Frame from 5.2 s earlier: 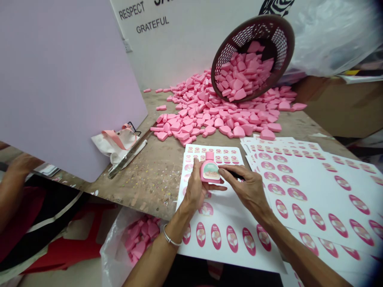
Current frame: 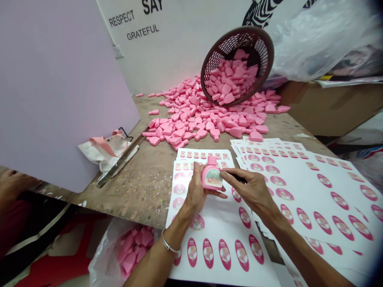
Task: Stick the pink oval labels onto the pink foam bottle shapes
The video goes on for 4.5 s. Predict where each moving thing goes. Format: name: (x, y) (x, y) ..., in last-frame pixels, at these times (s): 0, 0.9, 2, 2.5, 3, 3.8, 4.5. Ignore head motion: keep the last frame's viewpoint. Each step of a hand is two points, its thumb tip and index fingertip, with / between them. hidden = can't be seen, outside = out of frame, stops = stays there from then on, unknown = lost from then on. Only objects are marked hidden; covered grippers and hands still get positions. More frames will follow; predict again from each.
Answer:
pink foam bottle shape: (211, 175) (216, 179) (211, 176) (174, 202) hidden hidden hidden
pink foam bottle shape: hidden hidden hidden (238, 130) (227, 133) (208, 185) (214, 198)
black tweezers: (235, 176) (239, 180) (242, 174) (252, 151) (237, 134) (255, 199) (323, 187)
white sheet of pink oval labels: (214, 209) (214, 209) (214, 209) (214, 209) (214, 209) (219, 212) (298, 186)
left hand: (198, 161)/(219, 168) (201, 163)/(223, 171) (216, 170)/(219, 173) (189, 206)/(183, 198) (169, 193)/(171, 197) (214, 183)/(210, 187) (217, 192)/(216, 195)
right hand: (221, 174)/(219, 173) (227, 177)/(224, 175) (226, 175)/(233, 167) (237, 151)/(240, 148) (228, 133)/(232, 140) (248, 200)/(253, 201) (306, 179)/(305, 181)

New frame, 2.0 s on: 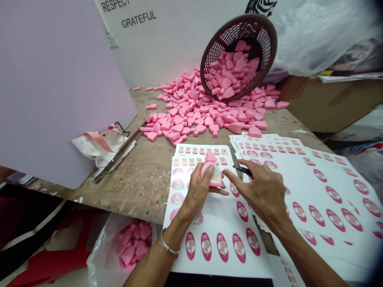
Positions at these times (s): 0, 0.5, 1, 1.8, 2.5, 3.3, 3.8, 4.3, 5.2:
pink foam bottle shape: (211, 171) (173, 198) hidden hidden hidden hidden hidden hidden hidden
pink foam bottle shape: hidden (239, 125) (227, 128) (207, 180) (212, 193) (215, 198) (215, 198) (213, 198) (213, 196)
black tweezers: (242, 169) (252, 146) (237, 129) (253, 194) (321, 182) (240, 198) (238, 197) (249, 198) (237, 200)
white sheet of pink oval labels: (213, 203) (213, 203) (213, 203) (217, 206) (295, 180) stops
left hand: (216, 165)/(219, 168) (188, 201)/(182, 194) (168, 188)/(170, 192) (213, 178)/(209, 183) (216, 187)/(215, 190) (220, 193)/(220, 193) (220, 194)/(219, 193) (201, 185)/(217, 189) (203, 186)/(217, 188)
right hand: (226, 171)/(233, 162) (237, 146)/(239, 144) (228, 128)/(232, 135) (246, 194)/(251, 196) (305, 174)/(303, 176) (234, 195)/(235, 197) (232, 195)/(234, 195) (237, 193)/(235, 189) (224, 196)/(220, 192)

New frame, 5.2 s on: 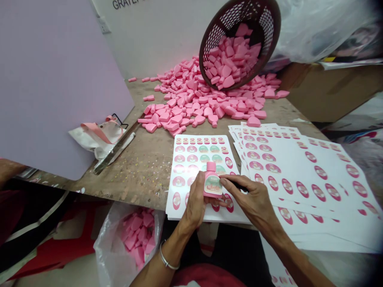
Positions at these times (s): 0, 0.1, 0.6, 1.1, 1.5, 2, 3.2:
pink foam bottle shape: (212, 182) (210, 181) (186, 186) (158, 210) (132, 232) stops
pink foam bottle shape: hidden hidden hidden (211, 119) (201, 179) stops
black tweezers: (235, 184) (232, 183) (228, 167) (217, 120) (225, 161) (219, 176) (223, 180)
left hand: (203, 172)/(216, 174) (218, 180)/(216, 176) (193, 182)/(194, 182) unknown
right hand: (222, 181)/(219, 178) (223, 180)/(221, 177) (215, 170)/(216, 159) (212, 122)/(217, 125) (215, 165)/(214, 170) (218, 176)/(219, 177) (212, 179)/(208, 177)

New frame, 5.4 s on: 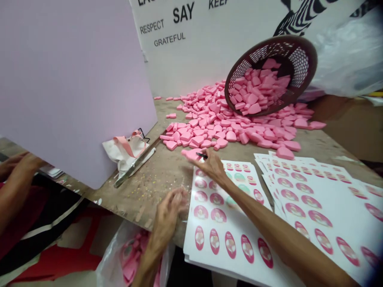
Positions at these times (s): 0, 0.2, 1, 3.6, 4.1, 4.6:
pink foam bottle shape: (192, 155) (196, 191) (226, 205) hidden hidden hidden
pink foam bottle shape: hidden hidden hidden (206, 144) (232, 215) (246, 209)
black tweezers: (202, 155) (214, 202) (251, 203) (204, 150) (269, 192) (264, 205)
left hand: (183, 199)/(188, 198) (202, 193)/(203, 190) (236, 201)/(229, 199) (158, 245)/(161, 240) (245, 215)/(242, 219) (257, 205)/(250, 207)
right hand: (192, 162)/(199, 157) (208, 204)/(209, 193) (244, 201)/(246, 203) (207, 151)/(203, 150) (260, 196)/(253, 184) (263, 205)/(262, 207)

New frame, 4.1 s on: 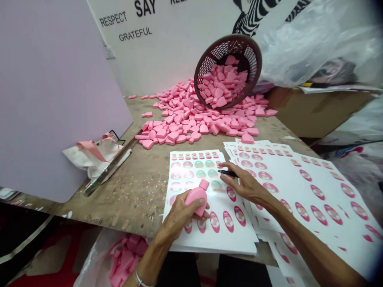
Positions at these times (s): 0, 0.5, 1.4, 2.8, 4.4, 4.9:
pink foam bottle shape: (197, 199) (211, 191) (210, 196) (206, 196) (161, 226) hidden
black tweezers: (227, 173) (228, 186) (230, 191) (237, 194) (216, 165) (189, 139)
left hand: (205, 196)/(206, 200) (218, 185)/(215, 189) (216, 190)/(215, 192) (194, 184)/(209, 188) (163, 211)/(168, 210) (143, 218)/(146, 215)
right hand: (221, 178)/(216, 169) (227, 185)/(226, 187) (222, 191)/(227, 192) (224, 191)/(222, 186) (207, 167)/(206, 162) (192, 140)/(190, 140)

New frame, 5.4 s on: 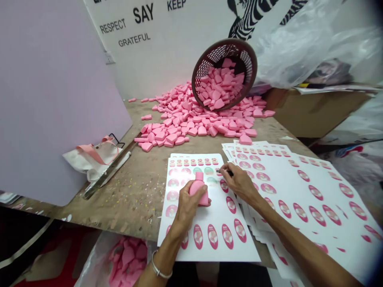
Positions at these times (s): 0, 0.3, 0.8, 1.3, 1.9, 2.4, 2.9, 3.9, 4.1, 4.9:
pink foam bottle shape: (199, 190) (205, 183) (204, 186) (205, 191) (202, 192) (200, 195) (198, 194) hidden hidden (122, 271)
black tweezers: (228, 171) (221, 177) (223, 181) (223, 186) (231, 190) (223, 194) (219, 189) (189, 142) (186, 139) (214, 183)
left hand: (207, 183)/(205, 186) (212, 176)/(208, 178) (209, 179)/(207, 182) (210, 184)/(208, 186) (191, 181)/(205, 184) (187, 181)/(207, 184) (202, 188)/(205, 186) unknown
right hand: (220, 170)/(220, 172) (221, 176)/(220, 177) (221, 179)/(222, 182) (218, 185)/(221, 185) (219, 186)/(217, 184) (210, 192)/(208, 189) (208, 190)/(211, 185) (188, 145)/(187, 139) (185, 142)/(184, 138) (210, 183)/(211, 184)

